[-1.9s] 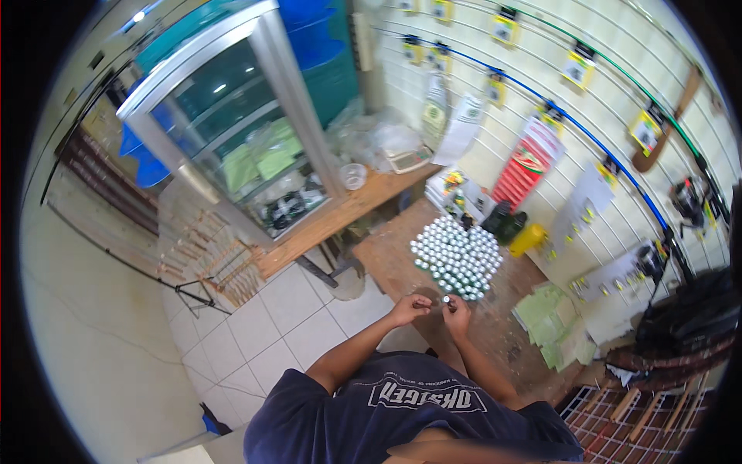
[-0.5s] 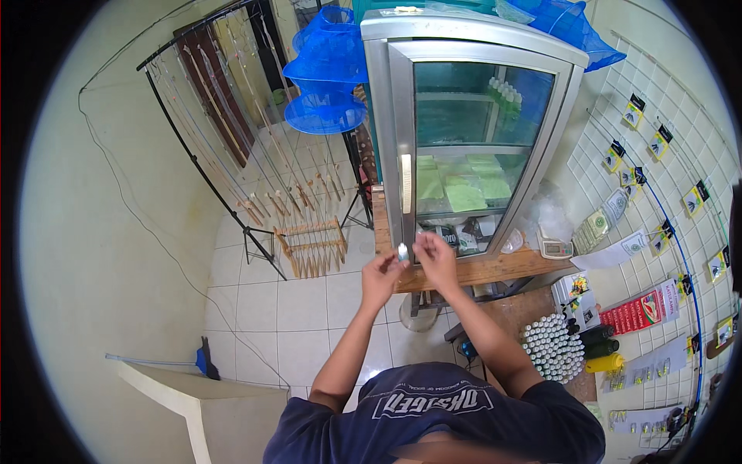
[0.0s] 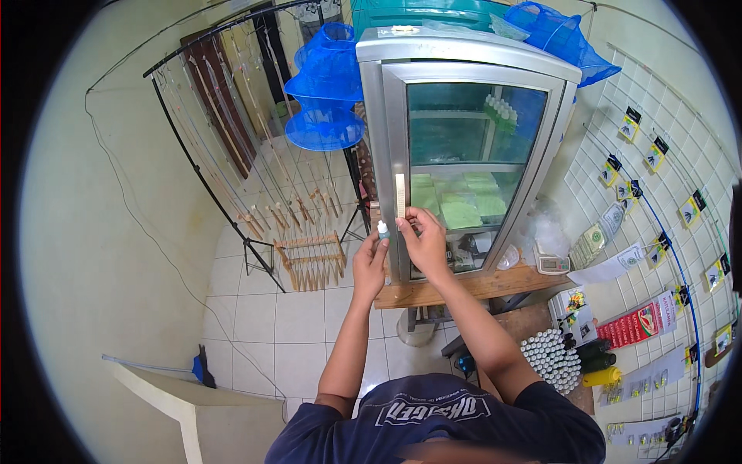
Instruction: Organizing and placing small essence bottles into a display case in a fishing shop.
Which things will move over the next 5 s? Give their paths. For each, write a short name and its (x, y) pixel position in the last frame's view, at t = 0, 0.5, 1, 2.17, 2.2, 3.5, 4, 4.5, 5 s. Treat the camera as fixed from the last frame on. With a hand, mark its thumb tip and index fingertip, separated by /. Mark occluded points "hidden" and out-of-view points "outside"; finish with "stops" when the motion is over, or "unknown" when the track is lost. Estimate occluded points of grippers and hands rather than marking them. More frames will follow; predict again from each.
small green bottle with white cap: (383, 232) (387, 238) (383, 238) (503, 103) (505, 101) (506, 121) stops
aluminium-framed glass cabinet door: (464, 174) (498, 198) (601, 223) (607, 224) (607, 224) (607, 224) (607, 224) (599, 222) (589, 226)
left hand: (386, 242)/(385, 232) (388, 248)/(385, 238) (388, 248)/(385, 234) (493, 120)/(490, 110) (498, 115)/(495, 105) (499, 131)/(492, 117) (415, 283)/(409, 271) (397, 262)/(379, 248) (400, 265)/(381, 248)
right hand: (401, 220)/(406, 214) (446, 297)/(449, 288) (603, 311)/(600, 310) (499, 124)/(506, 115) (501, 118)/(507, 111) (513, 137)/(517, 126) (498, 288)/(501, 280) (626, 306)/(624, 297) (580, 318)/(575, 307)

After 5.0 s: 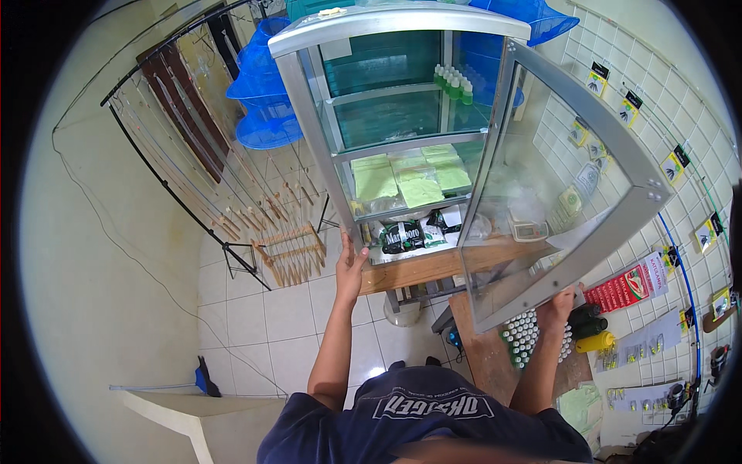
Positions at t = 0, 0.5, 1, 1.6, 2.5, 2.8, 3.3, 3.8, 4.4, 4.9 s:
small green bottle with white cap: hidden hidden hidden hidden hidden (522, 374) (522, 374) (522, 376) (514, 389) (490, 374)
aluminium-framed glass cabinet door: (556, 191) (423, 163) (408, 147) (406, 146) (409, 161) stops
left hand: (365, 251)/(345, 237) (355, 248)/(347, 237) (355, 250)/(348, 239) (356, 260)/(354, 248) (493, 332)/(492, 332) (511, 364)/(508, 363) (504, 377)/(506, 367) (506, 378)/(509, 368) (499, 392)/(503, 383) (480, 376)/(482, 370)
right hand: (558, 289)/(552, 277) (373, 252)/(391, 250) (345, 207)/(360, 209) (357, 216)/(366, 209) (563, 351)/(566, 345) (557, 383)/(558, 380) (520, 381)/(523, 378) (514, 377)/(517, 376) (507, 389)/(509, 389) (486, 375)/(490, 369)

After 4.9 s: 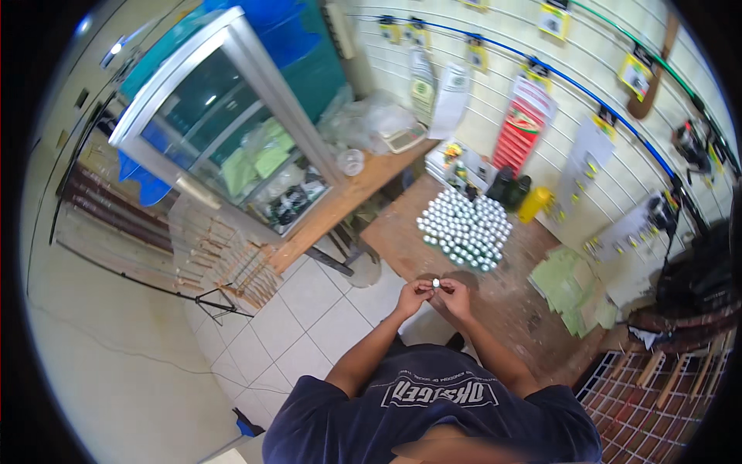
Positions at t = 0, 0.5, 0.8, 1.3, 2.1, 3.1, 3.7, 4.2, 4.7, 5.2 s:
small green bottle with white cap: (436, 285) (343, 265) (288, 241) (187, 204) (207, 201) (239, 208) (228, 63) (258, 77) (261, 75) (235, 82)
aluminium-framed glass cabinet door: (232, 145) (232, 145) (232, 145) (243, 138) (256, 143) (330, 85) stops
left hand: (433, 292)/(433, 285) (350, 272)/(347, 266) (297, 249)/(295, 241) (198, 210)/(196, 203) (215, 208)/(215, 202) (249, 215)/(245, 210) (233, 70)/(230, 69) (261, 80)/(262, 77) (263, 82)/(267, 79) (247, 154)/(245, 142)
right hand: (438, 288)/(440, 281) (354, 267)/(353, 261) (300, 244)/(298, 237) (212, 186)/(216, 176) (284, 210)/(281, 201) (329, 199)/(331, 187) (239, 67)/(239, 62) (265, 81)/(271, 77) (265, 85)/(274, 79) (271, 143)/(268, 129)

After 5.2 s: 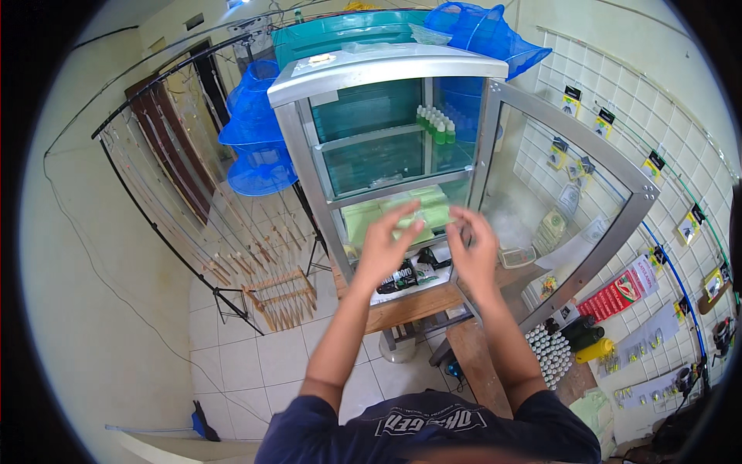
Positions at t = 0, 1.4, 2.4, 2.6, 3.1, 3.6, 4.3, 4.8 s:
aluminium-framed glass cabinet door: (559, 217) (445, 209) (396, 189) (395, 186) (390, 200) stops
light green plastic packet: hidden hidden hidden hidden hidden hidden (570, 427) (568, 411)
left hand: (421, 223)/(414, 205) (357, 289)/(341, 276) (356, 295)/(341, 277) (356, 294)/(343, 277) (397, 322)/(396, 315) (521, 388)/(520, 378) (558, 416)/(557, 409) (560, 412)/(558, 409)
right hand: (452, 227)/(456, 210) (422, 306)/(432, 306) (333, 233)/(351, 242) (337, 237)/(351, 242) (472, 307)/(474, 304) (565, 390)/(566, 388) (568, 432)/(566, 433) (562, 418)/(566, 425)

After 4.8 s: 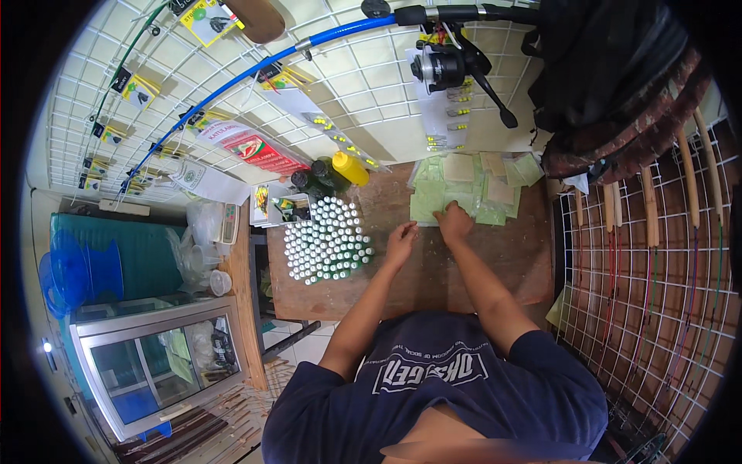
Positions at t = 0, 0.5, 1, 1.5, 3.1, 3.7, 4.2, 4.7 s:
aluminium-framed glass cabinet door: (165, 365) (165, 365) (165, 365) (165, 365) (165, 365) (159, 353) (158, 360) (145, 273)
light green plastic packet: (431, 204) (441, 213) (443, 218) (438, 235) (270, 372) (273, 389) (269, 393) (255, 376)
left hand: (416, 227)/(415, 223) (426, 226)/(423, 222) (434, 220)/(435, 221) (426, 237)/(426, 241) (268, 375)/(270, 371) (272, 396)/(274, 392) (268, 401)/(271, 396) (254, 384)/(256, 380)
right hand: (436, 216)/(450, 211) (456, 215)/(460, 211) (453, 219)/(455, 210) (446, 229)/(445, 227) (252, 358)/(249, 351) (181, 405)/(179, 396) (207, 395)/(206, 387) (199, 268)/(197, 261)

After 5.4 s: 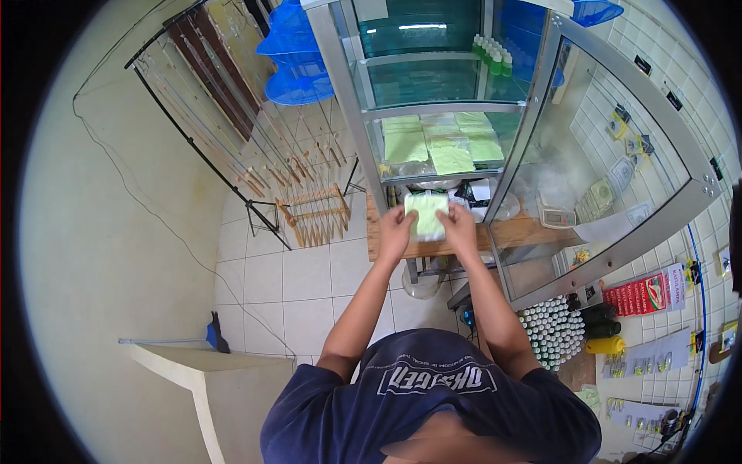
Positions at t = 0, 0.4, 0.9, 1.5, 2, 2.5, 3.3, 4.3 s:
aluminium-framed glass cabinet door: (603, 176) (603, 176) (603, 176) (603, 176) (603, 176) (585, 175) (449, 117) (436, 112)
light green plastic packet: (427, 217) (418, 149) (411, 157) (408, 153) (408, 153) (408, 153) hidden hidden
left hand: (414, 213)/(415, 208) (405, 153)/(399, 138) (411, 159)/(406, 159) (386, 244)/(383, 233) (373, 210)/(372, 204) (376, 211)/(375, 203) (378, 210)/(380, 203) (404, 253)/(409, 254)
right hand: (439, 212)/(442, 204) (427, 146)/(428, 141) (421, 166)/(419, 156) (475, 239)/(479, 230) (638, 284)/(637, 269) (585, 268)/(570, 257) (377, 138)/(384, 147) (496, 274)/(501, 266)

